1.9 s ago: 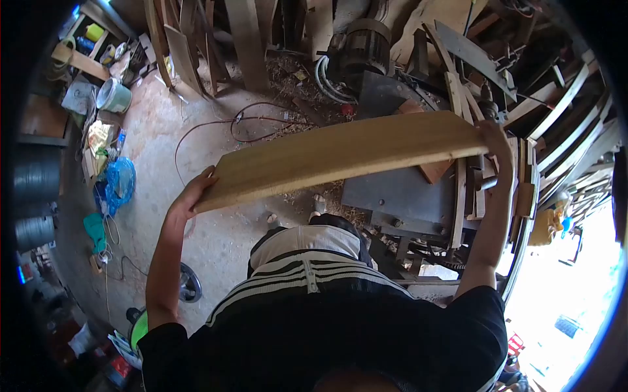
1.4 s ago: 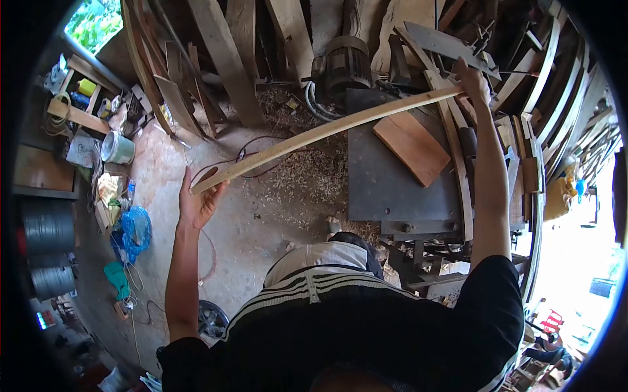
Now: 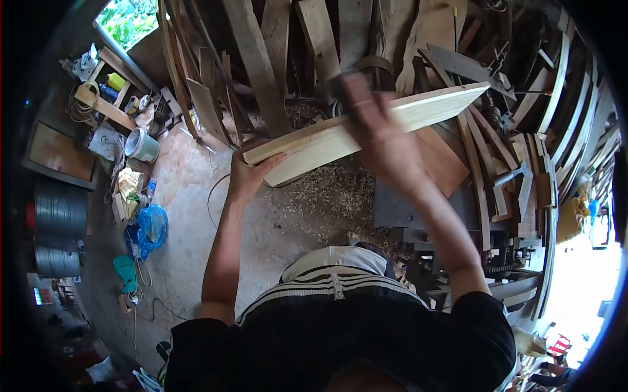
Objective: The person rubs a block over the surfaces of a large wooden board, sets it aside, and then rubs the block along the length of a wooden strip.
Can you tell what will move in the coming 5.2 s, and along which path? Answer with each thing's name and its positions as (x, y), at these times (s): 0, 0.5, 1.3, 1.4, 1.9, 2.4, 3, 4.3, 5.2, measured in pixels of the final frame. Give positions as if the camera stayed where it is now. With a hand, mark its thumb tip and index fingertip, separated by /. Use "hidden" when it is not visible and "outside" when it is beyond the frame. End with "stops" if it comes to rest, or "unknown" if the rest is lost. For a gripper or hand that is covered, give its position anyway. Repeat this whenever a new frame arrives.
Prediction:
large pale wooden board: (348, 133) (354, 142) (370, 125) (370, 122) (380, 113) (377, 114) (384, 117) (399, 15) (291, 139)
dark sanding block: (348, 90) (411, 106) (468, 79) (488, 78) (473, 73) (442, 71) (485, 93) (473, 133) (473, 133)
left hand: (283, 158)/(279, 147) (284, 174)/(284, 161) (278, 166)/(276, 157) (276, 162)/(275, 152) (275, 150)/(272, 143) (279, 153)/(274, 145) (281, 166)/(276, 155) (247, 130)/(248, 95) (188, 171)/(191, 163)
right hand: (355, 132)/(347, 91) (410, 122)/(417, 99) (458, 89)/(455, 78) (476, 82)/(478, 72) (464, 90)/(465, 77) (440, 89)/(436, 70) (480, 104)/(479, 97) outside (215, 238)/(213, 231)

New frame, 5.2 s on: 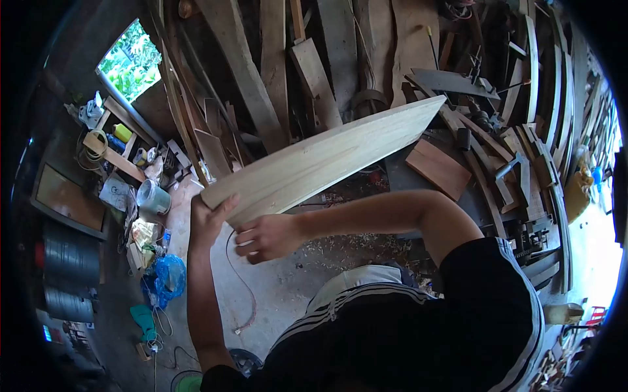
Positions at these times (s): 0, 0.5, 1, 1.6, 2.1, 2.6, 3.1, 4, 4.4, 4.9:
large pale wooden board: (324, 162) (326, 168) (317, 177) (336, 159) (321, 174) (323, 177) (326, 183) (341, 202) (288, 177) (251, 150)
dark sanding block: (463, 138) (463, 138) (433, 135) (326, 133) (441, 90) (426, 100) (426, 112) hidden hidden hidden
left hand: (235, 195)/(235, 189) (231, 208)/(224, 200) (230, 208)/(222, 199) (234, 204)/(227, 196) (239, 231)/(231, 221) (244, 231)/(236, 223) (248, 228)/(244, 222) (256, 258)/(246, 252) (177, 236)/(186, 232) (194, 211)/(199, 211)
right hand: (258, 260)/(255, 254) (439, 152)/(439, 143) (459, 133)/(465, 130) (315, 175)/(294, 145) (439, 97)/(441, 87) (417, 122)/(422, 108) (420, 129)/(421, 113) (407, 113)/(403, 108) (307, 78)/(309, 70) (212, 127)/(216, 122)

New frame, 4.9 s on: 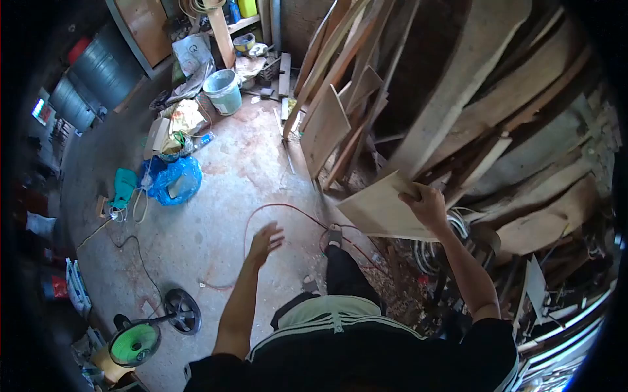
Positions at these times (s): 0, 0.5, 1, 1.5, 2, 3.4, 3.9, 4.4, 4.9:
large pale wooden board: (385, 208) (363, 159) (357, 150) (354, 145) stops
left hand: (272, 227)/(276, 223) (251, 227)/(250, 229) (271, 212)/(270, 214) (289, 209)/(287, 211) (323, 187)/(323, 184) (457, 200)/(465, 203) (434, 38)/(440, 45) unknown
right hand: (401, 197)/(407, 188) (373, 123)/(377, 120) (369, 110)/(368, 111) (356, 143)/(354, 135) (380, 247)/(381, 247) (381, 229)/(381, 228) (369, 153)/(368, 153) unknown

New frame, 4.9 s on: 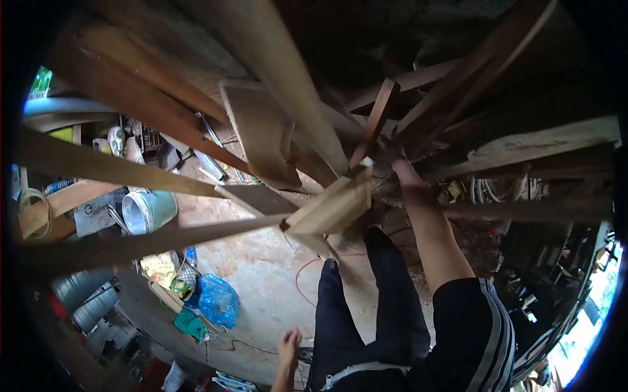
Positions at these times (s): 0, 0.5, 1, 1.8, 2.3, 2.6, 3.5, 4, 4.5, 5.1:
reddish wooden batten: (375, 122) (373, 113) (404, 31) (368, 35) (377, 31) (377, 31) hidden hidden hidden hidden
left hand: (296, 331)/(298, 331) (318, 365)/(320, 364) (294, 357)/(296, 353) (327, 371)/(328, 365) (309, 361)/(309, 352) (309, 362)/(310, 355) (366, 377)/(368, 370) (408, 360)/(407, 355) (436, 363)/(434, 359) (423, 343)/(420, 337)
right hand: (380, 135)/(388, 135) (367, 119)/(376, 117) (395, 7)/(424, 11) (373, 4)/(389, 3) (364, 75)/(375, 59) (412, 263)/(416, 242) (445, 359)/(445, 355) (482, 355)/(482, 350) (509, 362)/(512, 357) (547, 344)/(549, 337)

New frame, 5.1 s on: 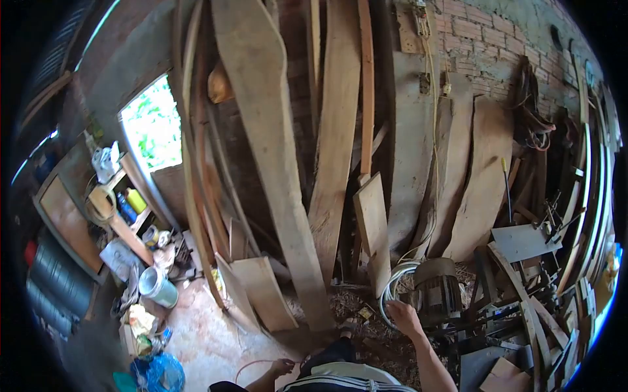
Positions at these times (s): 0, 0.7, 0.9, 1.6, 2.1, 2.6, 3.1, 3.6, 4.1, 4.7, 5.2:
short grey-brown board: (373, 233) (371, 227) (379, 217) (406, 233) (419, 230) (399, 217) (393, 227) stops
left hand: (294, 364)/(294, 363) (313, 250)/(315, 252) (319, 260)/(322, 262) (377, 233)/(378, 217) (393, 222)/(399, 211) (387, 191)/(391, 185) (384, 187)/(384, 189) (348, 265)/(349, 263) (300, 373)/(301, 373) (297, 389)/(295, 383) outside
right hand: (391, 308)/(388, 303) (356, 191)/(357, 180) (361, 195)/(364, 177) (403, 206)/(409, 187) (399, 203)/(413, 191) (385, 240)/(388, 237) (391, 270)/(392, 267) (400, 309)/(401, 305) (409, 356)/(409, 351) outside outside

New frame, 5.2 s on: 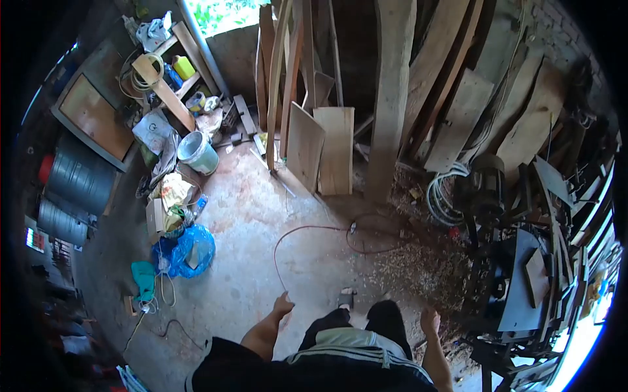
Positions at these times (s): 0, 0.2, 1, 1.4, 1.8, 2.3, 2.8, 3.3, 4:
rough-edged brown plank: (266, 59) (266, 59) (266, 59) (266, 59) (266, 59) (266, 59) (257, 45) (228, 58) (217, 65)
thin light wooden strip: hidden hidden hidden hidden (289, 66) (289, 66) (289, 66) (289, 66) (275, 71)
left hand: (296, 303)/(287, 289) (287, 303)/(275, 291) (247, 300)/(242, 299) (204, 207)/(201, 205) (200, 165)/(201, 165) (193, 100)/(194, 101) (215, 41)/(217, 36) (213, 32)/(214, 28) (206, 32)/(208, 33)
right hand: (425, 311)/(424, 308) (424, 312)/(423, 309) (321, 216)/(322, 215) (276, 131)/(278, 127) (257, 81)/(257, 81) (255, 15)/(270, 9) (238, 21)/(243, 20) (289, 37)/(298, 35) (267, 50)/(269, 46)

